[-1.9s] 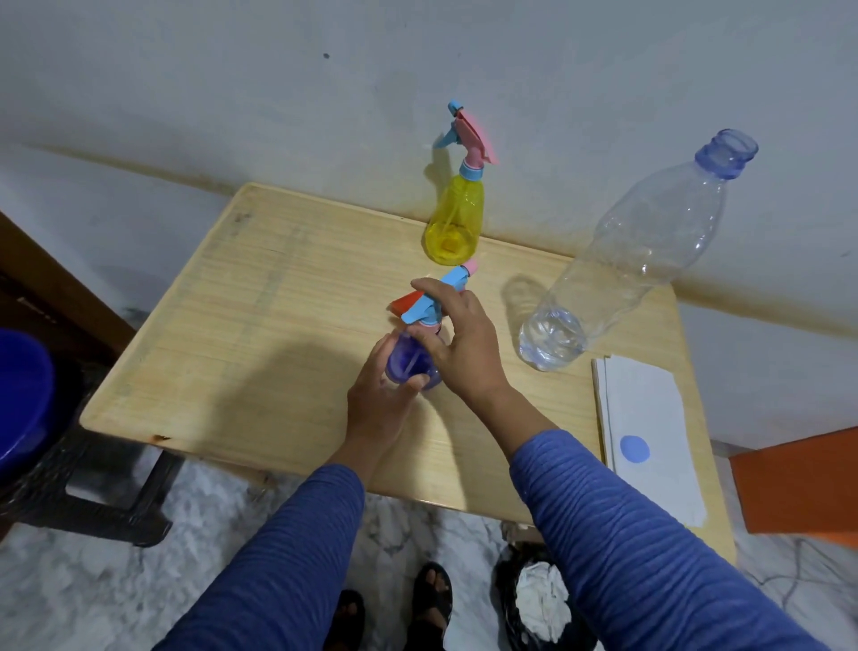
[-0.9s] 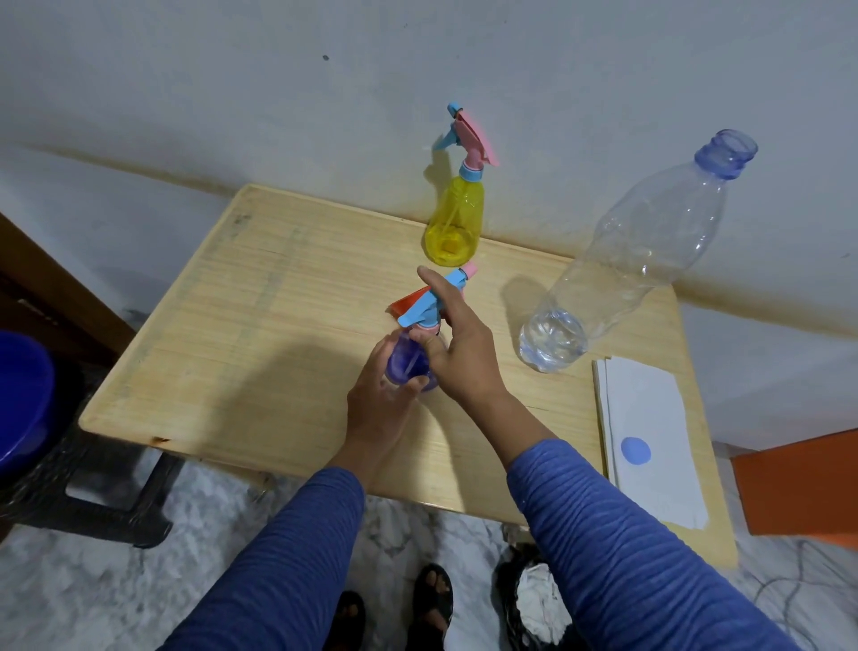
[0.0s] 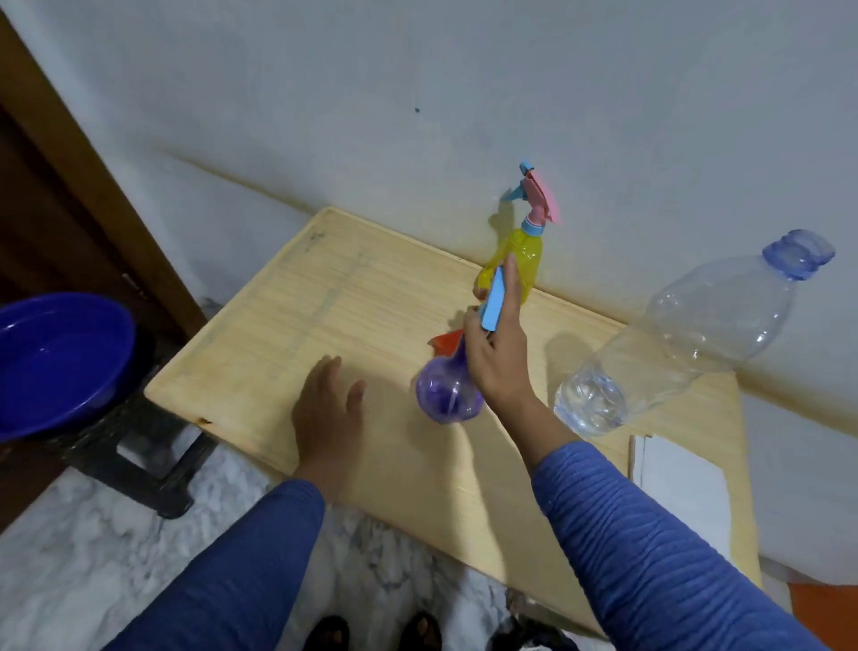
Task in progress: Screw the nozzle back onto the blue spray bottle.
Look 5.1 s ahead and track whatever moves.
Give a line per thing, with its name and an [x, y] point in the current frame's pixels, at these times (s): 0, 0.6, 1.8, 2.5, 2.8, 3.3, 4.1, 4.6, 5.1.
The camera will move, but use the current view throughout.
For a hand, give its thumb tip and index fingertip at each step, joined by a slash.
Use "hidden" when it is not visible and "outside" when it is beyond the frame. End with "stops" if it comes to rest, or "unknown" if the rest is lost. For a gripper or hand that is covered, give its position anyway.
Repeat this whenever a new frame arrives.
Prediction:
blue spray bottle: [457, 373] [463, 441] [451, 402] [453, 414] [445, 408] [434, 277] [440, 238] stops
left hand: [356, 382]/[334, 360] [331, 391]/[301, 370] [333, 387]/[307, 369] [433, 441]/[434, 397] [425, 438]/[429, 389] [415, 310]/[416, 263] [426, 254]/[426, 229] [425, 263]/[425, 230] [430, 252]/[431, 230]
right hand: [473, 313]/[507, 257] [427, 343]/[414, 338] [447, 337]/[452, 296] [452, 442]/[472, 409] [450, 424]/[468, 397] [438, 290]/[455, 267] [440, 249]/[453, 233] [439, 257]/[451, 233] [429, 265]/[458, 241]

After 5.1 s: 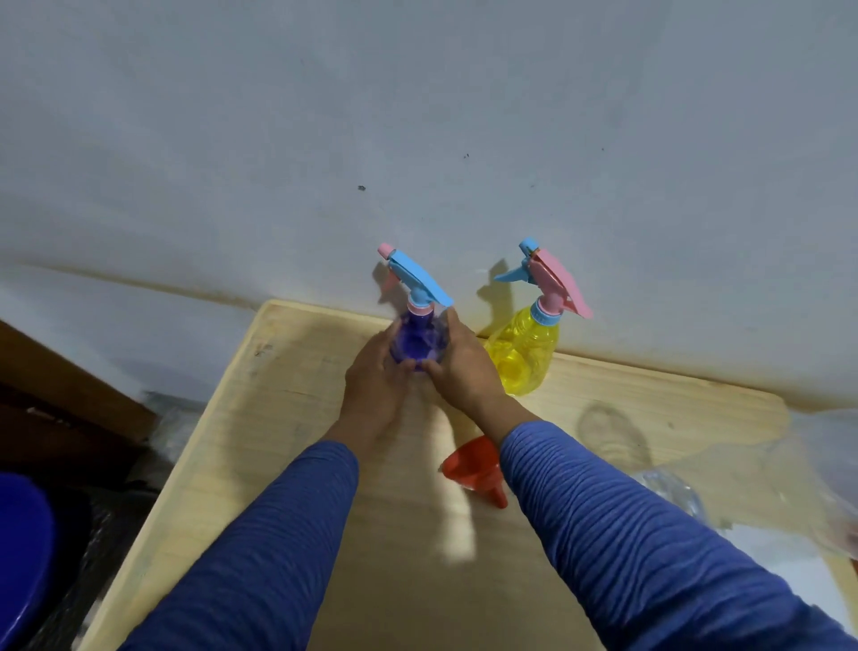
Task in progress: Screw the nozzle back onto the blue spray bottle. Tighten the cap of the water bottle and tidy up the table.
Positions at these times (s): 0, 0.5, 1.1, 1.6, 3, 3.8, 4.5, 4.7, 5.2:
clear plastic water bottle: [764, 483] [764, 483] [764, 483] [764, 483] [779, 475] [766, 464] [765, 483] [794, 501] [753, 447]
left hand: [414, 353]/[408, 321] [395, 386]/[367, 354] [574, 434]/[541, 327] outside/[857, 504] outside/[822, 423] [854, 543]/[814, 422] [855, 554]/[823, 439] outside/[850, 455] [737, 559]/[765, 477]
right hand: [414, 364]/[441, 319] [442, 385]/[453, 362] [691, 475]/[739, 376] outside outside outside outside outside [781, 540]/outside

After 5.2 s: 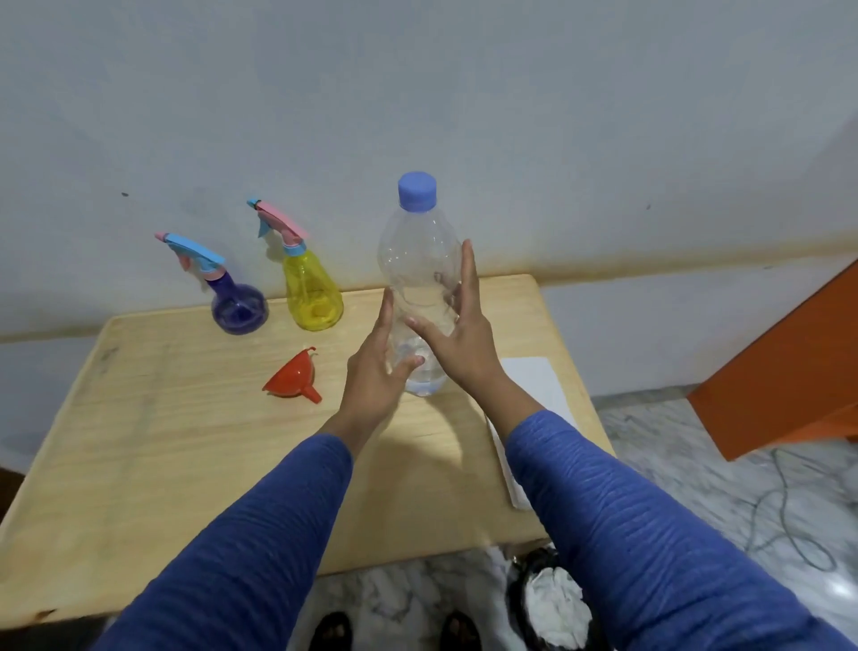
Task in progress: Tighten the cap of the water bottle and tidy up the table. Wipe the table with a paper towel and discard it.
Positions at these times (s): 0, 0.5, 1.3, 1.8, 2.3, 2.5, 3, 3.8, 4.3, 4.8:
clear plastic water bottle: [422, 285] [400, 288] [433, 215] [432, 193] [440, 197] [438, 210] stops
blue bottle cap: [417, 191] [401, 187] [437, 102] [430, 103] [441, 106] stops
red funnel: [294, 377] [308, 386] [358, 312] [381, 300] [392, 299] stops
white paper towel: [539, 396] [539, 396] [539, 396] [539, 396] [539, 396] [539, 396] [539, 396] [539, 396] [539, 396] [536, 419]
left hand: [419, 353]/[386, 285] [312, 371]/[319, 334] [355, 326]/[339, 291] [397, 303]/[367, 287] [398, 309]/[371, 291] [397, 310]/[366, 295] [387, 324]/[366, 295] [499, 412]/[497, 381] [508, 458]/[509, 414] [507, 462]/[509, 417]
right hand: [405, 319]/[464, 242] [382, 309]/[451, 250] [414, 237]/[484, 177] [421, 221]/[472, 153] [426, 230]/[477, 173] [425, 231]/[459, 198] [453, 309]/[472, 284] [532, 436]/[558, 405] [509, 487]/[536, 450] [536, 477]/[534, 465]

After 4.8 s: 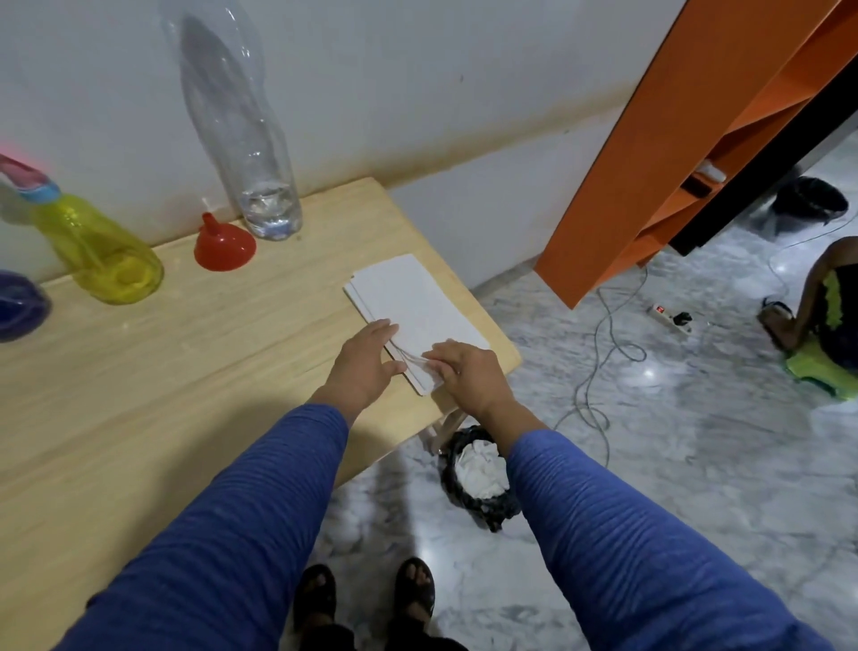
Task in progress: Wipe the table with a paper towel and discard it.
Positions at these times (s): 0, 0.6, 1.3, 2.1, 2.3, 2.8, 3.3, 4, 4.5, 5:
white paper towel: [418, 311] [417, 313] [435, 290] [320, 275] [294, 278] [217, 299] [243, 310] [194, 312] [2, 412] outside
left hand: [403, 361]/[393, 320] [412, 354]/[392, 320] [410, 355]/[397, 314] [218, 207]/[247, 209] [190, 222]/[249, 249] [188, 311]/[214, 329] [224, 320]/[209, 287] [171, 327]/[140, 300] outside outside
right hand: [433, 361]/[428, 354] [435, 363]/[431, 358] [476, 268]/[468, 276] [309, 232]/[301, 241] [276, 231]/[268, 239] [307, 304]/[284, 306] [255, 315]/[272, 277] [208, 315]/[211, 281] [21, 409]/[18, 367] outside

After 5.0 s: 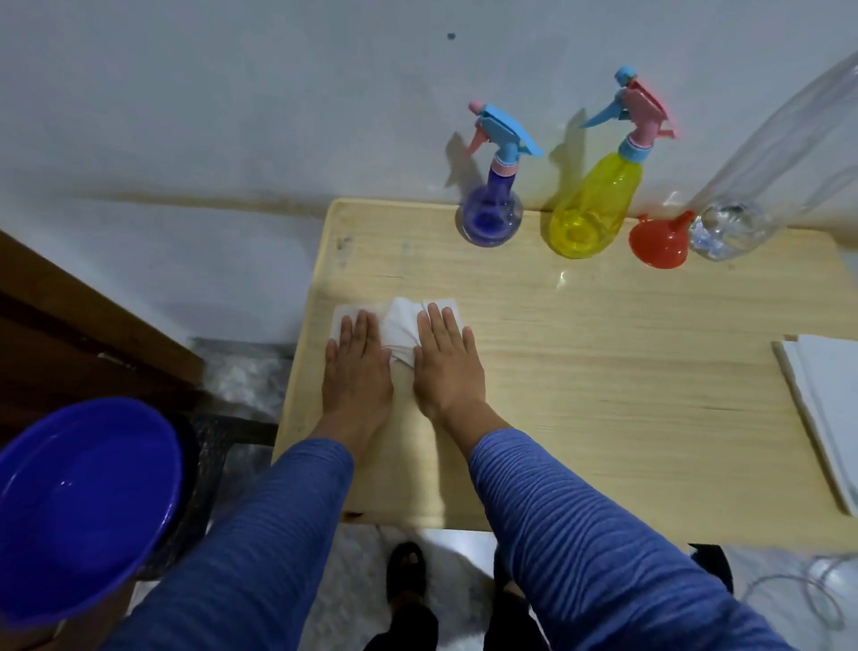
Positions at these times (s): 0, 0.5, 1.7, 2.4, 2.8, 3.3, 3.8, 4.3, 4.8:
white paper towel: [398, 328] [544, 351] [487, 421] [492, 490] [699, 505] [747, 504] [856, 593] outside outside
left hand: [381, 346]/[362, 309] [527, 368]/[518, 327] [472, 448]/[455, 402] [474, 518]/[462, 464] [688, 526]/[670, 470] [713, 552]/[716, 505] [827, 607]/[824, 592] outside outside
right hand: [421, 345]/[426, 307] [567, 371]/[573, 334] [515, 439]/[521, 396] [523, 517]/[528, 465] [731, 528]/[732, 479] [783, 571]/[768, 527] outside outside outside

